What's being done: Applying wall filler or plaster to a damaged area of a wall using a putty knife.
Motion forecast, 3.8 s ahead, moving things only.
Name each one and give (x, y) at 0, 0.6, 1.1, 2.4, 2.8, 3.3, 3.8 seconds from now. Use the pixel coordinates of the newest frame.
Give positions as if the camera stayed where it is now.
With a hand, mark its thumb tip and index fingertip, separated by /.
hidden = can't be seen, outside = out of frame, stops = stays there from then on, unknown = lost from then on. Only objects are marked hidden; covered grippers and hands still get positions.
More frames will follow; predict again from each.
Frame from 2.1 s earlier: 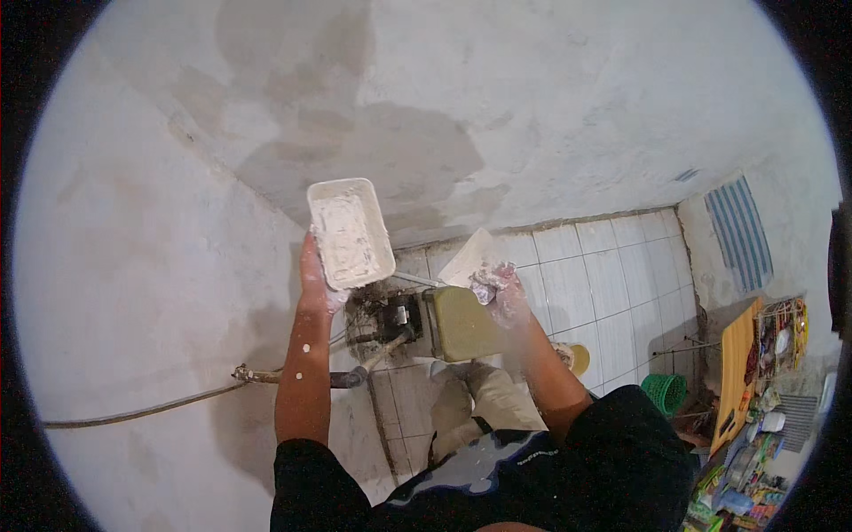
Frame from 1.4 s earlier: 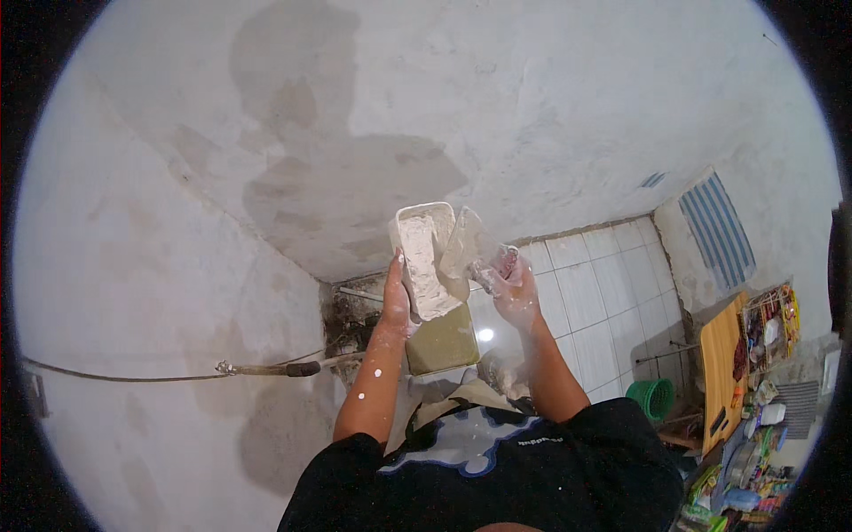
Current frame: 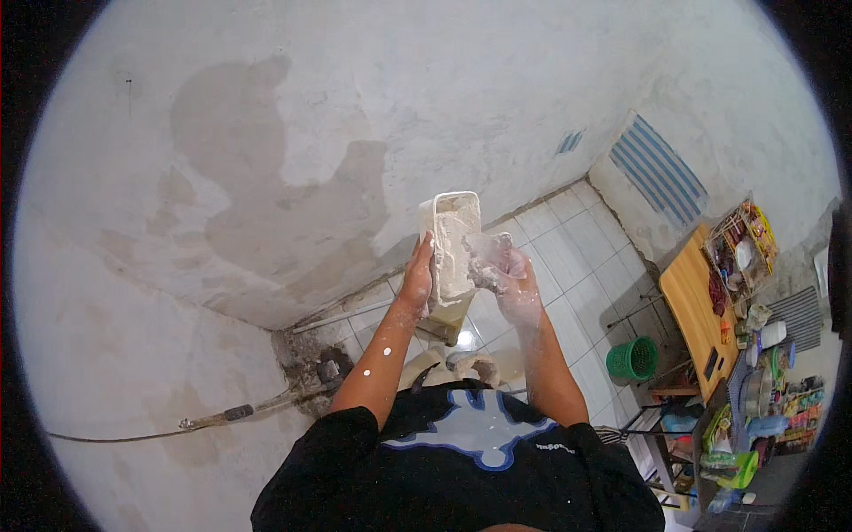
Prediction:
white rectangular plastic tub of filler: (453, 247) (394, 280) (360, 262) (339, 330) (338, 336) (322, 341) (328, 329)
wide plaster-covered putty knife: (485, 257) (450, 253) (420, 260) (399, 261) (375, 255) (383, 241) (409, 243)
left hand: (429, 237)/(448, 234) (364, 284)/(386, 273) (335, 261)/(351, 255) (321, 334)/(329, 328) (313, 343)/(323, 332) (304, 349)/(310, 339) (308, 334)/(315, 324)
right hand: (482, 268)/(475, 252) (464, 259)/(460, 250) (425, 260)/(428, 257) (403, 261)/(402, 260) (372, 268)/(372, 261) (379, 252)/(385, 245) (412, 245)/(410, 244)

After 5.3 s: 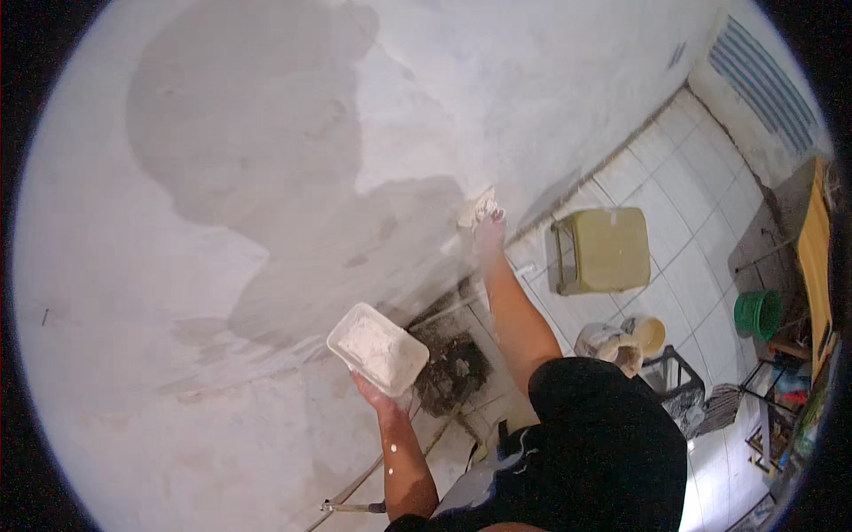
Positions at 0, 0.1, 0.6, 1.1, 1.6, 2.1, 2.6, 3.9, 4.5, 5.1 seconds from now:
white rectangular plastic tub of filler: (377, 350) (366, 358) (361, 344) (365, 334) (351, 358) (357, 338) (354, 341) (352, 350) (354, 336) (374, 325)
wide plaster-covered putty knife: (481, 209) (464, 204) (499, 188) (512, 221) (440, 220) (419, 268) (428, 283) (411, 318) (427, 306) (424, 314)
left hand: (356, 359)/(364, 338) (344, 372)/(349, 350) (335, 371)/(342, 346) (334, 363)/(341, 340) (331, 373)/(335, 351) (322, 361)/(334, 324) (321, 367)/(336, 323) (344, 379)/(326, 340) (339, 367)/(331, 327) (355, 349)/(345, 310)
right hand: (482, 210)/(474, 210) (462, 216)/(456, 215) (472, 212)/(472, 205) (490, 242)/(492, 230) (436, 233)/(439, 225) (438, 280)/(428, 266) (443, 310)/(436, 287) (429, 337)/(418, 324) (451, 329)/(461, 321) (433, 341)/(435, 322)

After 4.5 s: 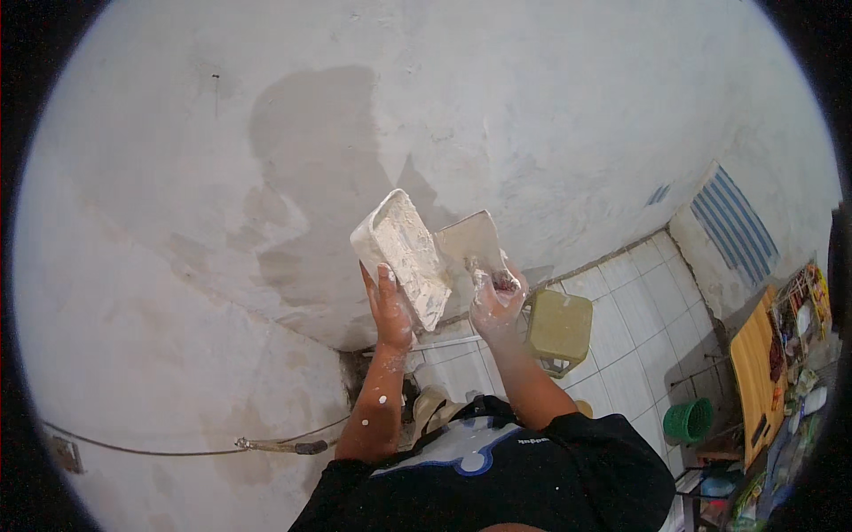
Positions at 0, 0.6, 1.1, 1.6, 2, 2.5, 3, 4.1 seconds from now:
white rectangular plastic tub of filler: (402, 257) (421, 256) (422, 250) (419, 253) (415, 254) (412, 245) (413, 248) (429, 269)
wide plaster-covered putty knife: (475, 249) (482, 242) (484, 240) (474, 243) (467, 243) (459, 236) (460, 239) (450, 244)
left hand: (384, 269)/(377, 250) (403, 263)/(395, 242) (405, 258)/(394, 237) (405, 259)/(394, 238) (405, 262)/(394, 243) (408, 260)/(392, 238) (413, 262)/(393, 238) (427, 274)/(408, 251)
right hand: (480, 276)/(498, 262) (478, 266)/(487, 251) (480, 268)/(499, 248) (480, 273)/(494, 255) (472, 273)/(474, 256) (465, 265)/(466, 248) (465, 261)/(467, 243) (459, 260)/(461, 243)

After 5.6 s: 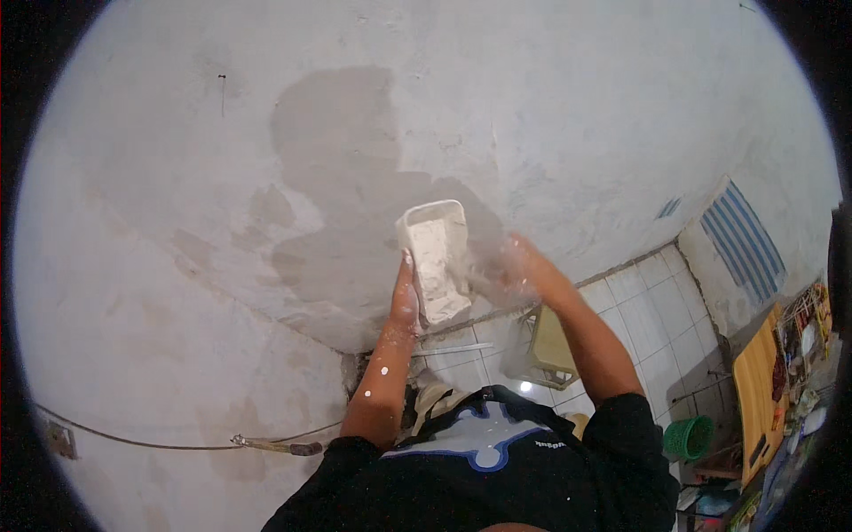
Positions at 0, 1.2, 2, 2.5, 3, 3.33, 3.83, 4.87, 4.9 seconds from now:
white rectangular plastic tub of filler: (437, 262) (428, 272) (346, 326) (303, 320) (313, 319) (316, 301) (314, 313) (320, 312) (321, 311)
wide plaster-covered putty knife: (479, 270) (444, 265) (425, 269) (401, 241) (445, 242) (394, 262) (442, 227) (390, 246) (389, 251)
left hand: (406, 252)/(434, 243) (395, 261)/(420, 252) (317, 331)/(335, 315) (275, 329)/(291, 312) (297, 313)/(316, 299) (286, 309)/(303, 294) (285, 322)/(302, 309) (292, 319)/(308, 305) (291, 319)/(307, 304)
right hand: (482, 269)/(480, 251) (451, 265)/(445, 259) (437, 269)/(435, 265) (397, 254)/(403, 254) (458, 249)/(467, 241) (397, 280)/(400, 268) (437, 247)/(447, 238) (395, 265)/(398, 251) (391, 270)/(393, 255)

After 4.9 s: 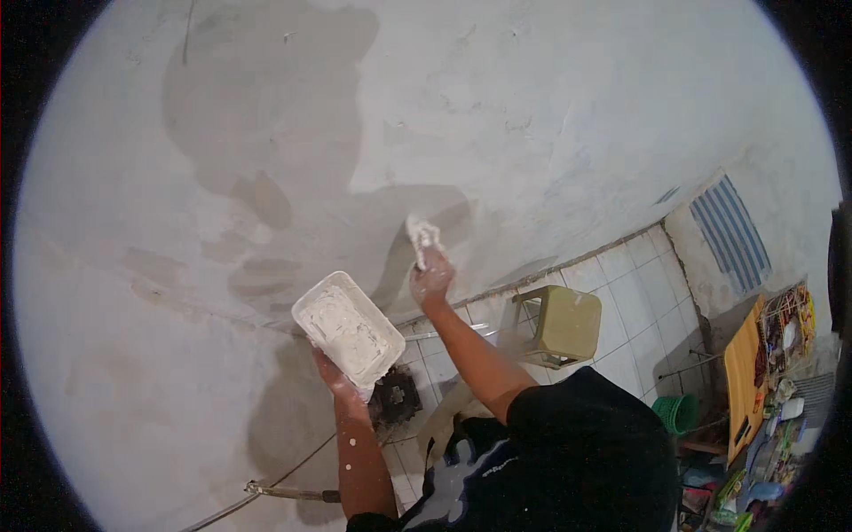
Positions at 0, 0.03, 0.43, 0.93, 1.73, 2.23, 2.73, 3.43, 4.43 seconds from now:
wide plaster-covered putty knife: (422, 237) (420, 242) (449, 244) (404, 267) (398, 265) (500, 236) (427, 267) (483, 226) (443, 260)
left hand: (314, 346)/(327, 320) (313, 345)/(327, 319) (310, 339)/(325, 319) (306, 346)/(318, 324) (313, 347)/(323, 321) (306, 334)/(325, 307) (313, 329)/(336, 303) (309, 337)/(324, 314) (321, 363)/(337, 321)
right hand: (428, 259)/(432, 242) (423, 265)/(425, 248) (438, 270)/(441, 251) (407, 288)/(405, 279) (406, 281)/(404, 265) (496, 246)/(501, 240) (428, 282)/(429, 275) (464, 238)/(469, 232) (472, 262)/(458, 247)

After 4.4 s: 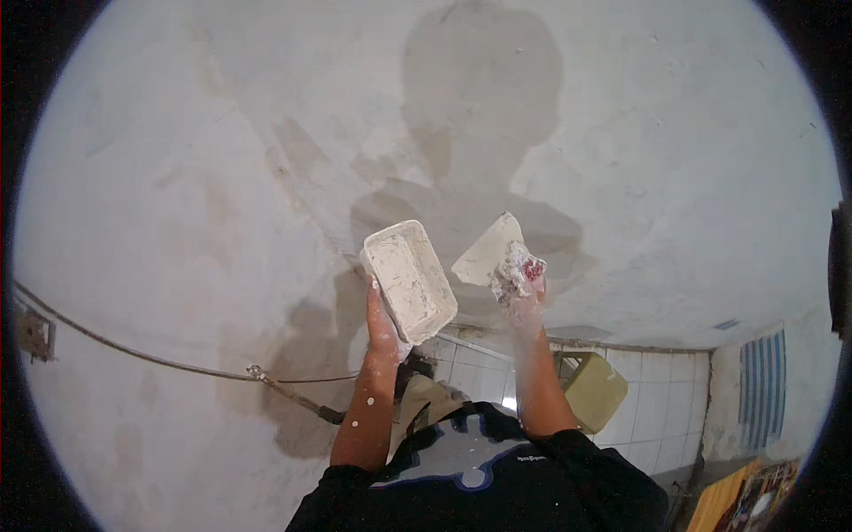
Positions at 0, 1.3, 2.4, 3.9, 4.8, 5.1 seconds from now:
white rectangular plastic tub of filler: (409, 282) (430, 261) (438, 256) (440, 256) (457, 264) (465, 294)
left hand: (370, 280)/(398, 263) (403, 263)/(412, 252) (412, 254)/(416, 237) (417, 256)/(425, 240) (433, 276)/(425, 256) (443, 291)/(435, 273)
right hand: (517, 268)/(512, 253) (505, 278)/(505, 261) (499, 275)/(501, 261) (510, 276)/(509, 265) (522, 281)/(520, 265) (502, 287)/(506, 267)

